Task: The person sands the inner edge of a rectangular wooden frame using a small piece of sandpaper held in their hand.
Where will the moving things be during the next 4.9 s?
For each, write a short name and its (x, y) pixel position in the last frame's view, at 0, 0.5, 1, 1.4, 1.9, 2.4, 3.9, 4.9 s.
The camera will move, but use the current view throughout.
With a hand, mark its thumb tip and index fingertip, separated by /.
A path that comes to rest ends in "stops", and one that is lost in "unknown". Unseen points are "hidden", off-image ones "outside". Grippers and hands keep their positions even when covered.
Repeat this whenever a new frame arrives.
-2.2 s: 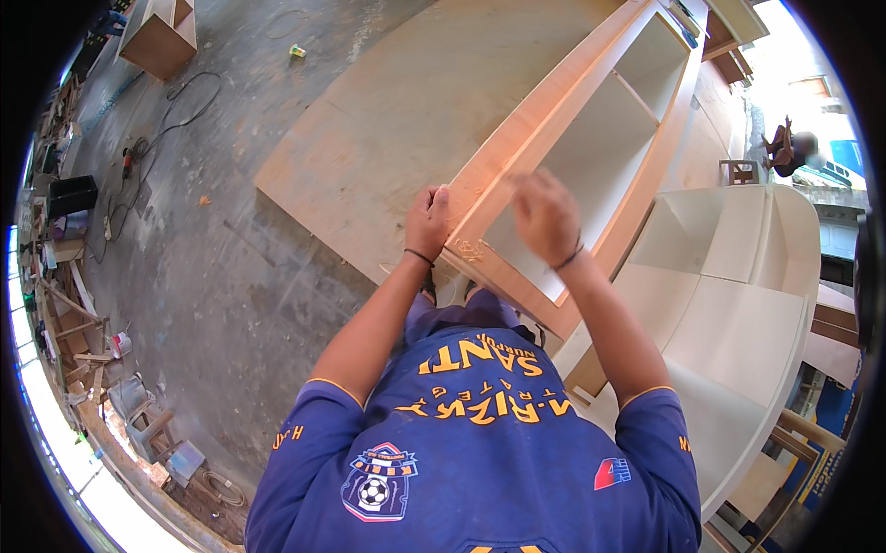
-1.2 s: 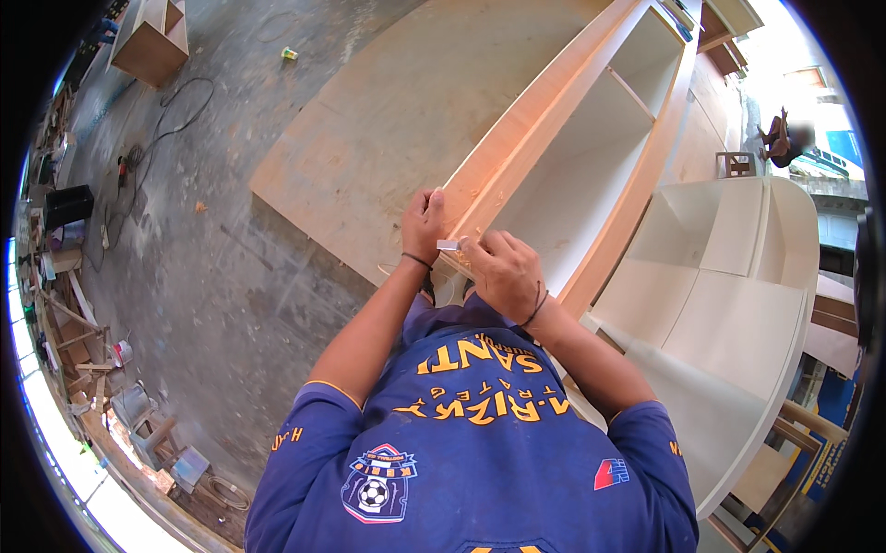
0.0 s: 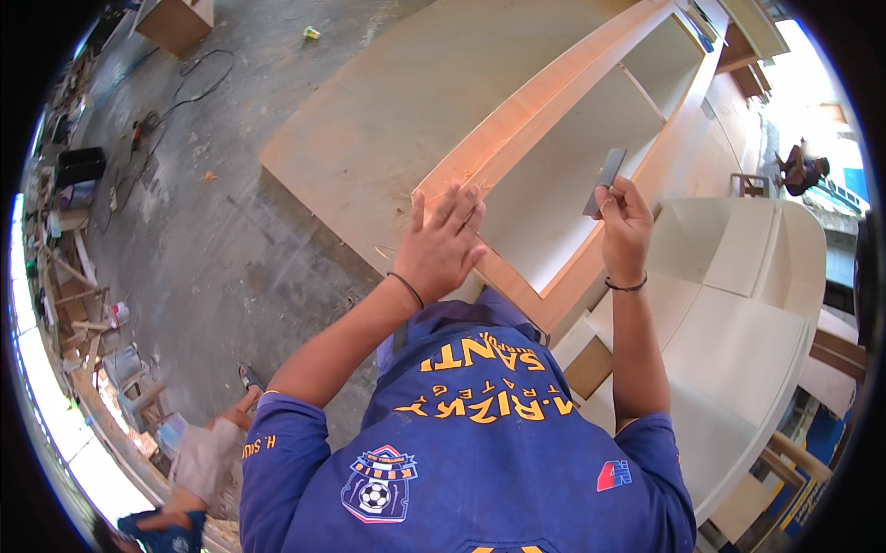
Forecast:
flat metal scraper blade: (605, 181) (637, 226) (674, 230) (614, 154) (438, 214) (524, 283) (482, 245) (518, 304)
left hand: (482, 246)/(475, 199) (492, 214)/(458, 176) (520, 171)/(494, 134) (537, 205)/(511, 174) (498, 302)/(477, 286) (497, 318)/(489, 289) (493, 305)/(481, 278) (489, 299)/(478, 270)
right hand: (599, 190)/(600, 177) (634, 234)/(632, 220) (674, 234)/(673, 215) (616, 159)/(605, 137) (458, 205)/(442, 209) (522, 265)/(510, 277) (505, 251)/(492, 252) (535, 276)/(522, 284)

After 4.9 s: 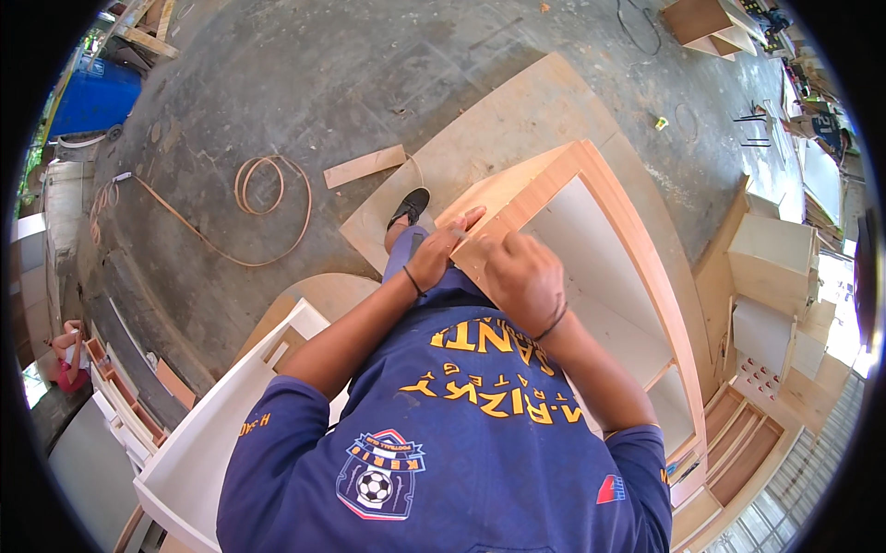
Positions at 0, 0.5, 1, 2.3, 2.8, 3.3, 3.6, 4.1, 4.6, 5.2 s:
flat metal scraper blade: (472, 239) (524, 211) (543, 198) (481, 236) (515, 209) (534, 196) (488, 237) (523, 213) (475, 236) (498, 230)
right hand: (504, 258)/(497, 242) (526, 229)/(519, 215) (540, 219)/(537, 203) (501, 250)/(491, 237) (517, 239)/(508, 225) (540, 220)/(533, 209) (509, 244)/(501, 231) (524, 233)/(515, 219) (506, 245)/(497, 233) (515, 245)/(506, 232)

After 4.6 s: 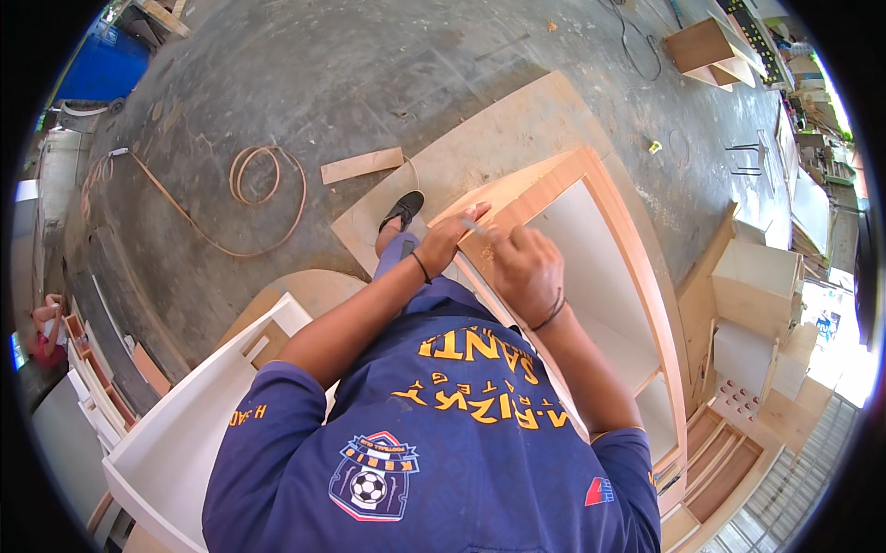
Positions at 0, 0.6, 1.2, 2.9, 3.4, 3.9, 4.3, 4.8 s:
flat metal scraper blade: (479, 231) (502, 227) (514, 215) (507, 224) (480, 230) (512, 219) (530, 207) (479, 230)
right hand: (509, 242)/(501, 229) (517, 243)/(509, 229) (519, 243)/(512, 224) (516, 241)/(510, 227) (512, 245)/(500, 231) (519, 239)/(511, 224) (532, 231)/(527, 215) (504, 248)/(498, 236)

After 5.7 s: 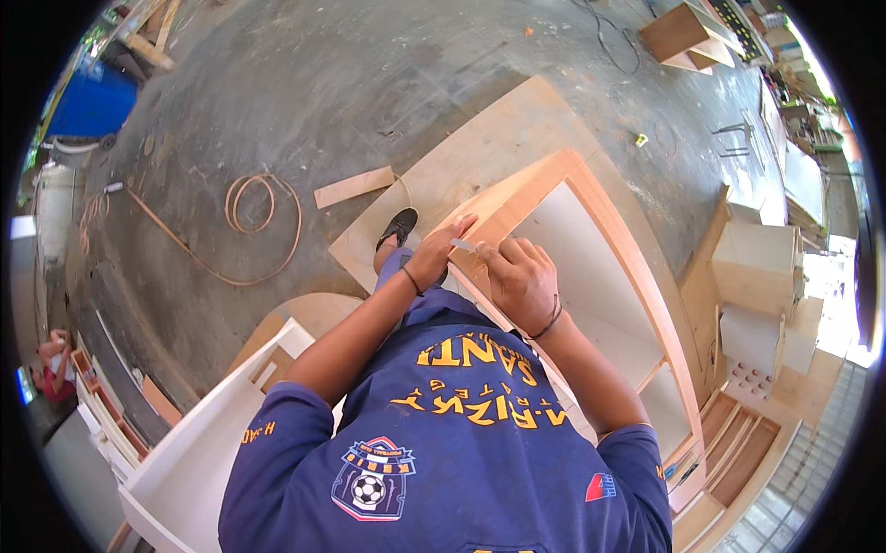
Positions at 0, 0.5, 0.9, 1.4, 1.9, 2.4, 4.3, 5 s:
flat metal scraper blade: (468, 246) (545, 175) (544, 177) (508, 216) (555, 164) (552, 170) (491, 234) (528, 195)
left hand: (461, 223)/(475, 219) (472, 248)/(473, 216) (456, 248)/(463, 220) (460, 251)/(468, 222) (465, 261)/(470, 222) (468, 260)/(471, 221) unknown
right hand: (498, 259)/(486, 247) (551, 196)/(552, 183) (541, 208)/(539, 191) (522, 229)/(509, 213) (556, 193)/(547, 172) (551, 198)/(547, 180) (508, 248)/(497, 237) (544, 215)/(529, 197)

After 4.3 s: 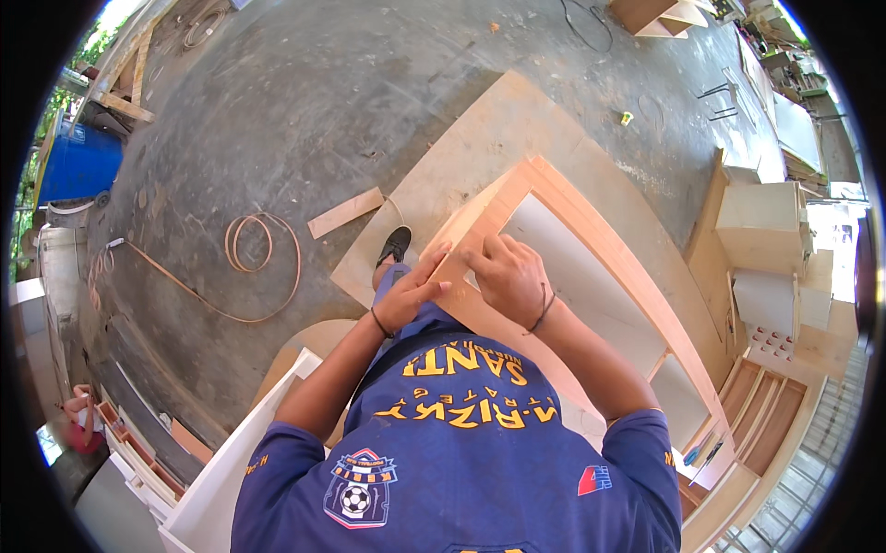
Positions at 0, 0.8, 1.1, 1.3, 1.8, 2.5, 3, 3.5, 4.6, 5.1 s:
flat metal scraper blade: (465, 256) (498, 210) (523, 184) (470, 254) (513, 191) (518, 197) (479, 227) (491, 211) (494, 215) (510, 192)
right hand: (484, 267)/(472, 258) (518, 227)/(499, 212) (530, 207)/(516, 192) (501, 254)/(483, 244) (527, 212)/(508, 197) (522, 223)/(507, 208) (514, 232)/(495, 216) (513, 231)/(497, 216) (509, 234)/(493, 218) (521, 211)/(504, 195)

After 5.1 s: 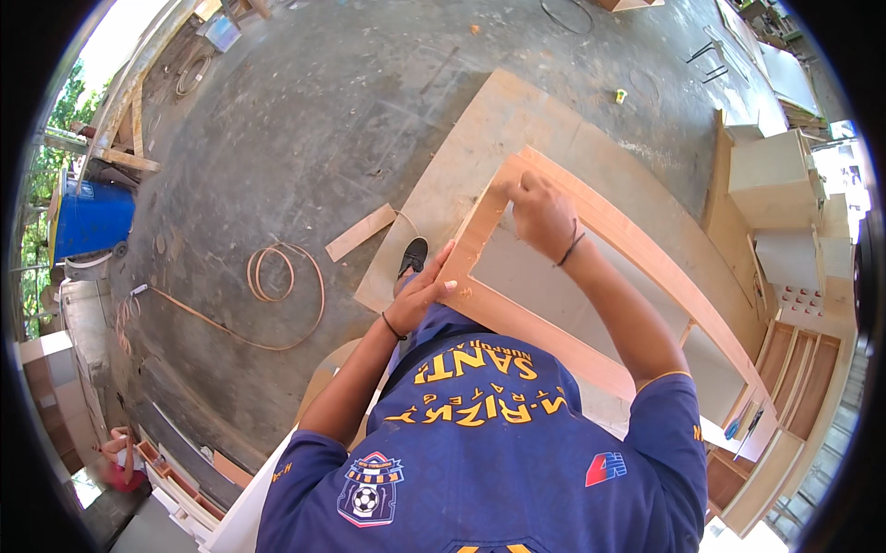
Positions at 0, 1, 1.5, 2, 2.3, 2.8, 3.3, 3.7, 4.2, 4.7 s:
flat metal scraper blade: (507, 189) (569, 283) (530, 308) (554, 327) (534, 390) (450, 370) (452, 280) (469, 256) (481, 232) (499, 198)
left hand: (452, 285)/(454, 245) (457, 295)/(472, 226) (471, 292)/(487, 226) (520, 156)/(519, 111) (498, 175)/(546, 146) (535, 209)/(586, 209) (588, 245)/(627, 239) (589, 261)/(623, 259) stops
right hand: (520, 206)/(501, 193) (556, 291)/(570, 276) (514, 316)/(530, 305) (539, 330)/(555, 328) (524, 381)/(537, 385) (453, 363)/(464, 375) (435, 275)/(458, 289) (451, 234)/(469, 256) (468, 208)/(479, 228) (476, 182)/(489, 202)

